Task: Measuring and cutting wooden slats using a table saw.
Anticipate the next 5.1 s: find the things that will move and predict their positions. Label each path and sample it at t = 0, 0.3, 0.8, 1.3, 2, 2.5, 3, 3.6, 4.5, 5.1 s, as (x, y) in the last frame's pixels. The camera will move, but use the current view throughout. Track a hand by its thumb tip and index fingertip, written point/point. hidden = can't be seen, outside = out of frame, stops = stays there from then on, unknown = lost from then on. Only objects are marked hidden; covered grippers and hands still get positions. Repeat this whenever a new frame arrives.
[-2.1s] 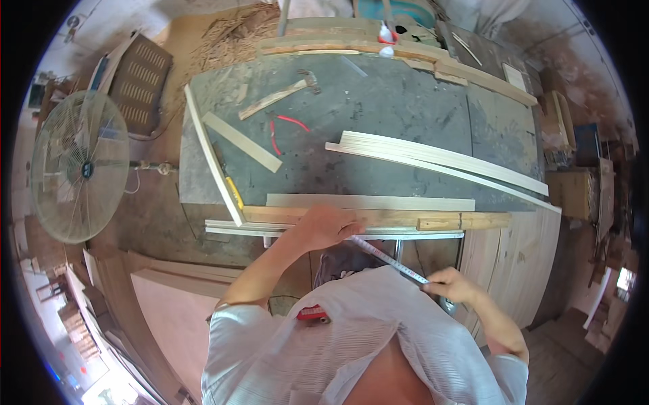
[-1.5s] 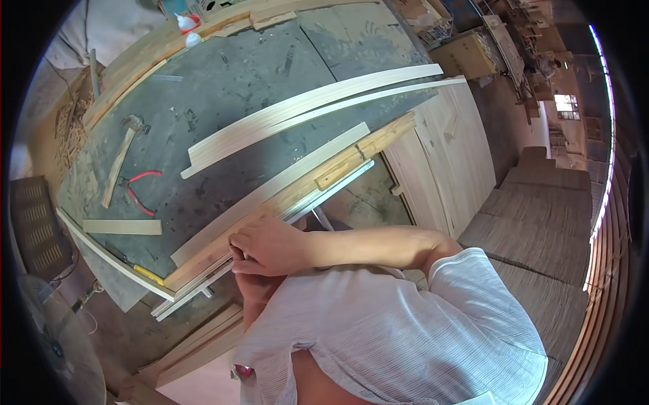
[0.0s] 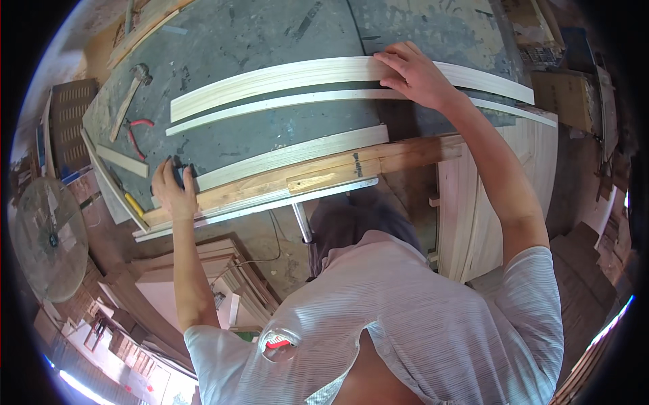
bundle of pale wooden slats: (350, 70) (373, 69) (374, 189) (384, 197) (381, 219) (382, 231) (381, 235) (380, 240) (378, 244) (379, 245)
sliding saw table with wooden fence: (294, 178) (294, 178) (312, 164) (303, 161) (298, 149) (298, 146) (299, 144) (300, 140) stops
left hand: (185, 168)/(170, 159) (251, 155)/(241, 137) (262, 158)/(251, 152) (251, 156)/(250, 149) (249, 148)/(248, 143) (248, 146)/(251, 140) (251, 148)/(252, 140) (251, 146)/(252, 139) (252, 143)/(251, 135) (252, 142)/(251, 133)
right hand: (384, 78)/(376, 54) (409, 85)/(403, 57) (428, 210)/(423, 176) (429, 214)/(424, 182) (426, 247)/(428, 215) (423, 256)/(427, 229) unknown

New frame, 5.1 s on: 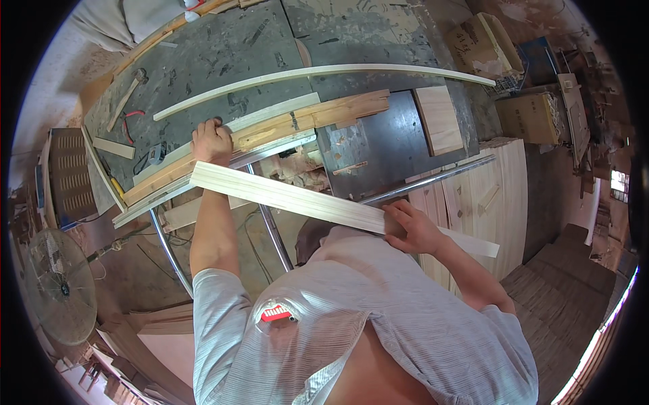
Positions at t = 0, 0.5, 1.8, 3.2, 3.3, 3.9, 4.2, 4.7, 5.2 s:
bundle of pale wooden slats: (340, 211) (339, 214) hidden (340, 227) (341, 227) (338, 219) (333, 209) (335, 179) (348, 126)
sliding saw table with wooden fence: (262, 134) (261, 133) (260, 131) (260, 130) (260, 130) (260, 130) (260, 135) (264, 143) (260, 153)
left hand: (218, 127)/(218, 122) (218, 126)/(218, 121) (218, 126)/(218, 121) (218, 124)/(218, 120) (217, 124)/(218, 120) (218, 126)/(219, 122) (218, 128)/(220, 124) (216, 135)/(217, 129) (219, 139)/(218, 135)

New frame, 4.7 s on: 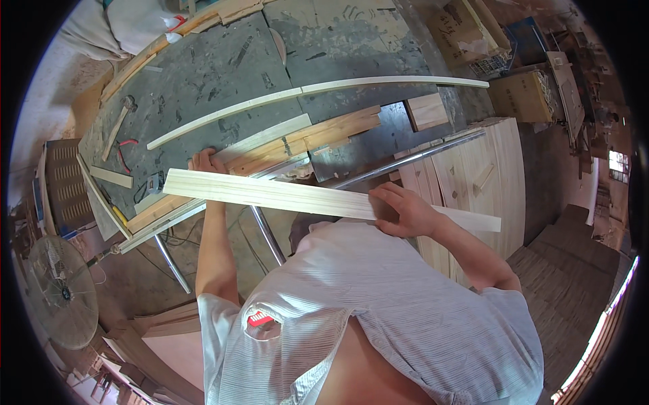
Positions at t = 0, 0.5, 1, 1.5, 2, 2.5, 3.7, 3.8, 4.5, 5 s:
bundle of pale wooden slats: (330, 201) (339, 148) (332, 113) (317, 125) (303, 168) (313, 230) (299, 342) (303, 341) (299, 320) (290, 299)
sliding saw table with wooden fence: (259, 160) (255, 170) (251, 173) (228, 183) (235, 171) stops
yellow-green nail gun: hidden hidden (201, 336) (201, 336) (201, 336) (201, 336) (201, 336) (199, 339) (213, 333) (362, 128)
left hand: (211, 159)/(212, 152) (214, 163)/(213, 159) (220, 163)/(219, 156) (221, 162)/(219, 156) (264, 206)/(237, 177) (277, 274)/(260, 250) (318, 357)/(308, 355) (325, 356)/(318, 354) (318, 350)/(312, 348) (291, 335)/(292, 337)
right hand: (379, 226)/(372, 192) (387, 168)/(380, 139) (384, 123)/(372, 99) (365, 131)/(351, 108) (332, 174)/(316, 151) (316, 229)/(309, 218) (226, 330)/(219, 326) (210, 325)/(202, 322) (229, 332)/(222, 316) (388, 146)/(372, 133)

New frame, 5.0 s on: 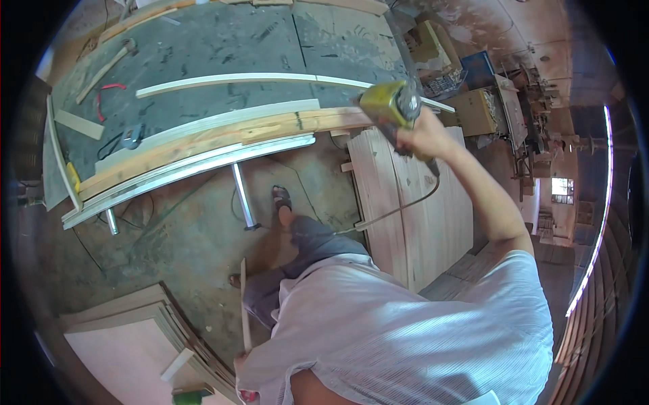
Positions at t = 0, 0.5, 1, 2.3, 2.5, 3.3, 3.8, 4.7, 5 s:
bundle of pale wooden slats: (245, 309) (263, 297) (277, 299) (276, 295) stops
yellow-green nail gun: (390, 109) (367, 73) (350, 69) (349, 59) (348, 56) (328, 59) (331, 57) (323, 63) (322, 63)
left hand: (249, 350)/(249, 352) (272, 332)/(273, 337) (284, 320)/(280, 324) (283, 315)/(279, 319) (285, 314)/(282, 319) (285, 311)/(281, 315) (286, 310)/(281, 316) (289, 313)/(288, 318) (288, 313)/(287, 318)
right hand: (395, 134)/(382, 123) (376, 92)/(367, 89) (362, 89)/(350, 87) (365, 81)/(352, 78) (362, 77)/(350, 75) (346, 80)/(334, 78) (348, 76)/(339, 75) (342, 82)/(330, 82) (341, 81)/(329, 80)

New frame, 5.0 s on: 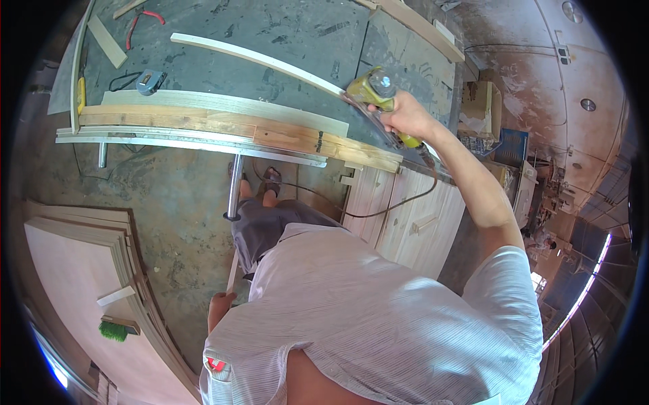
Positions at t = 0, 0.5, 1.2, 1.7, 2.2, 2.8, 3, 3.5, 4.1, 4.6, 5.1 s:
bundle of pale wooden slats: (232, 273) (228, 295) (242, 320) (212, 341) (169, 374) (132, 269) (150, 280) (309, 213) (365, 143) (377, 103) (371, 99)
yellow-green nail gun: (374, 95) (321, 194) (107, 284) (95, 286) (95, 286) (95, 286) (95, 286) (95, 286) (95, 286) hidden hidden
left hand: (234, 296)/(230, 299) (234, 311)/(230, 315) (266, 340)/(262, 342) (246, 368)/(236, 369) (170, 391)/(155, 379) (81, 334)/(65, 329) (65, 295)/(51, 275) (99, 190)/(93, 165) (175, 89)/(175, 79) (277, 63)/(287, 33) (294, 70)/(302, 51)
right hand: (383, 117)/(372, 110) (351, 195)/(351, 181) (114, 276)/(106, 270) (163, 289)/(162, 284) (183, 340)/(158, 332) (212, 296)/(204, 265) (246, 286)/(241, 254) (366, 233)/(378, 200) (402, 177)/(413, 150) (395, 130)/(402, 109) (387, 122)/(391, 101)

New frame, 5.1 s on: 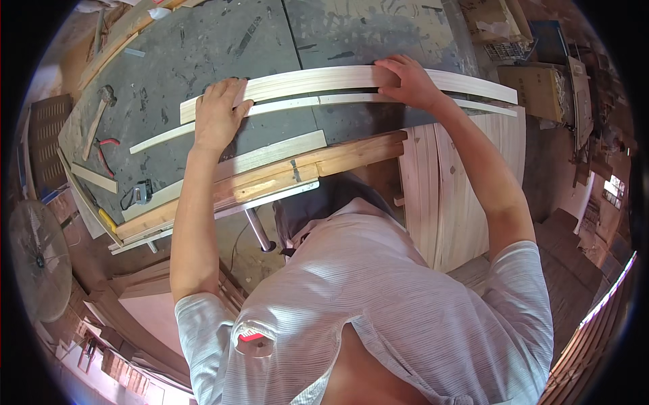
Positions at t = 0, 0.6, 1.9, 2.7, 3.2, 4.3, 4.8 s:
bundle of pale wooden slats: (347, 78) (345, 86) (342, 89) (339, 91) (337, 91) (336, 91) (319, 96)
left hand: (247, 101)/(242, 79) (249, 103)/(246, 84) (249, 108)/(245, 90) (248, 112)/(243, 92) (252, 134)/(246, 92) (253, 132)/(246, 92) (260, 127)/(250, 90)
right hand: (384, 89)/(376, 63) (381, 89)/(379, 70) (387, 90)/(381, 76) (386, 94)/(380, 78) (386, 94)/(381, 79) (387, 95)/(382, 79) (394, 95)/(388, 80)

